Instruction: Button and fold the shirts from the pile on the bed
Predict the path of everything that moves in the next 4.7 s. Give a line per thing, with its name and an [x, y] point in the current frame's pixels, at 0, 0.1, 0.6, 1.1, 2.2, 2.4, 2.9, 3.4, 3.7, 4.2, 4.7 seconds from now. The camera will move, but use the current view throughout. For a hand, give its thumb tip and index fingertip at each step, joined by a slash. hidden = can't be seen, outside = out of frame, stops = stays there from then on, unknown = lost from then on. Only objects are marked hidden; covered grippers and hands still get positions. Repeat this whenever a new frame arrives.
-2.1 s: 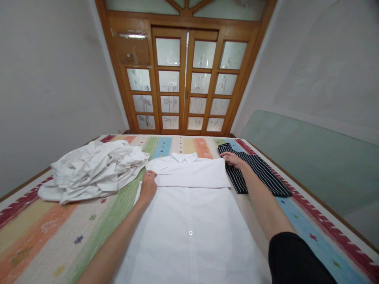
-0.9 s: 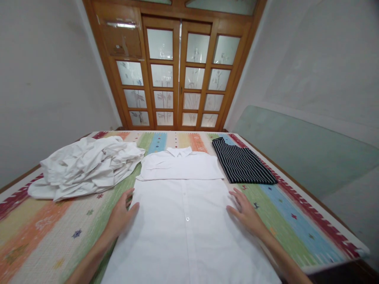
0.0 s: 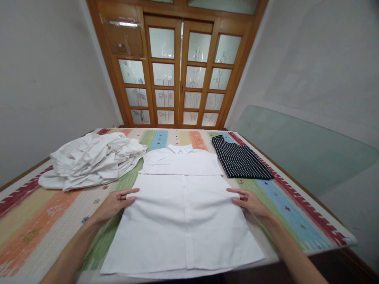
white collared shirt: [185, 207] [185, 205] [184, 201] [184, 204] [183, 206] [183, 206] [181, 198] [180, 187] stops
left hand: [138, 198]/[140, 191] [136, 198]/[138, 193] [137, 192]/[134, 195] [139, 189]/[136, 193] [131, 203]/[125, 199] [132, 207]/[126, 201] [132, 191]/[131, 190] [138, 178]/[140, 173] [137, 168]/[139, 167] [136, 190]/[132, 189] [134, 193]/[131, 186]
right hand: [231, 200]/[225, 192] [233, 200]/[227, 195] [234, 194]/[233, 197] [227, 189]/[227, 192] [232, 209]/[232, 200] [236, 213]/[228, 198] [241, 196]/[234, 196] [223, 173]/[220, 173] [222, 163]/[219, 162] [226, 195]/[229, 193] [231, 196]/[232, 188]

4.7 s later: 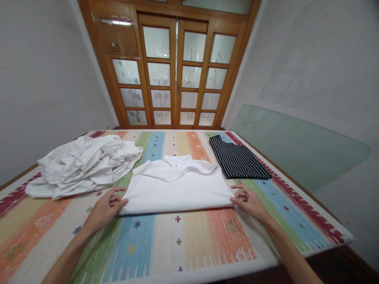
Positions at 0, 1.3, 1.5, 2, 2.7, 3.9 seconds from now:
left hand: [130, 199]/[127, 192] [159, 183]/[159, 174] [158, 181]/[157, 172] [143, 173]/[140, 168] [138, 169]/[135, 166] [141, 161]/[141, 155]
right hand: [230, 198]/[231, 189] [201, 181]/[199, 171] [200, 177]/[200, 169] [206, 171]/[207, 165] [212, 165]/[215, 159] [208, 160]/[206, 153]

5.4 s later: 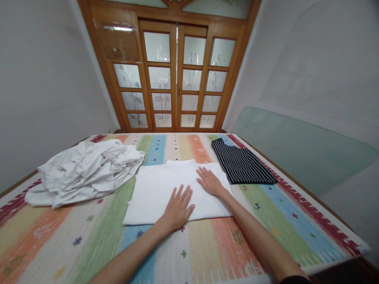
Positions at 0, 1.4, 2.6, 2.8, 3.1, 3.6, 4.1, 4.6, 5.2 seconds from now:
white collared shirt: [175, 189] [179, 192] [177, 195] [177, 195] [178, 194] [178, 189] [178, 151] [182, 200] [183, 193]
left hand: [193, 206]/[194, 191] [195, 219]/[194, 200] [159, 178]/[154, 169] [161, 179]/[160, 174] [157, 177]/[157, 172] [156, 172]/[154, 170] [146, 144]/[147, 144] [145, 230]/[149, 233] [174, 226]/[181, 212]
right hand: [197, 179]/[196, 171] [184, 177]/[184, 168] [199, 178]/[198, 166] [196, 182]/[193, 174] [200, 177]/[197, 168] [203, 170]/[204, 169] [212, 137]/[208, 137] [224, 211]/[217, 212] [228, 191]/[217, 183]

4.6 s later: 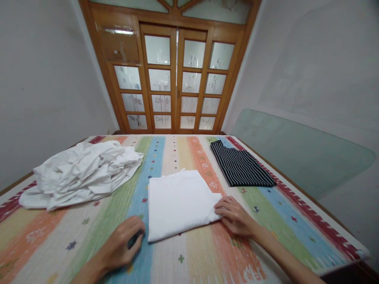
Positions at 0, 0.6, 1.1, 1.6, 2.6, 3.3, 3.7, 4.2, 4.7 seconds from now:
white collared shirt: [179, 203] [181, 197] [179, 197] [190, 210] [195, 220] [200, 217] [200, 210] [236, 167] [241, 165]
left hand: [141, 234]/[145, 238] [172, 230]/[179, 216] [183, 223]/[187, 209] [193, 198]/[194, 201] [173, 209]/[170, 203] [181, 217]/[182, 205] [177, 199]/[175, 191] [210, 167]/[205, 153] [230, 172]/[223, 160]
right hand: [222, 214]/[215, 216] [226, 194]/[216, 186] [213, 209]/[202, 205] [211, 176]/[205, 168] [218, 210]/[219, 212] [214, 209]/[208, 210] [212, 199]/[209, 185] [244, 161]/[240, 152] [250, 166]/[252, 162]

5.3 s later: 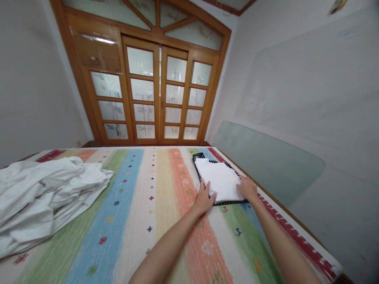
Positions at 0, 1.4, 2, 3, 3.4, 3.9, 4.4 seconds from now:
white collared shirt: [44, 196] [27, 198] [60, 210] [122, 210] [126, 235] [121, 260] [126, 256]
left hand: [215, 195]/[210, 183] [19, 165]/[18, 171] [158, 198]/[161, 179] [155, 272]/[151, 269] [85, 190]/[83, 182] [108, 201]/[111, 202] [78, 214]/[89, 191]
right hand: [236, 183]/[236, 177] [215, 176]/[216, 172] [156, 177]/[153, 184] [172, 196]/[159, 188] [137, 266]/[137, 251] [129, 187]/[124, 175] [151, 180]/[155, 177]

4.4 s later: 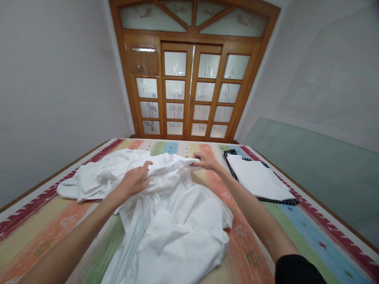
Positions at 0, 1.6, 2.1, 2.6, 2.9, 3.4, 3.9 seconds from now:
white collared shirt: [173, 217] [200, 199] [202, 207] [199, 204] [198, 201] [193, 196] [190, 194]
left hand: [147, 179]/[151, 166] [156, 144]/[153, 147] [165, 155]/[162, 157] [159, 148]/[157, 150] [166, 153]/[165, 149] [165, 152]/[164, 151] [166, 156]/[164, 156]
right hand: [192, 165]/[195, 163] [257, 165]/[260, 165] [205, 172]/[204, 169] [206, 167]/[211, 170] [214, 156]/[217, 157] [211, 157]/[209, 155] [207, 156]/[206, 153]

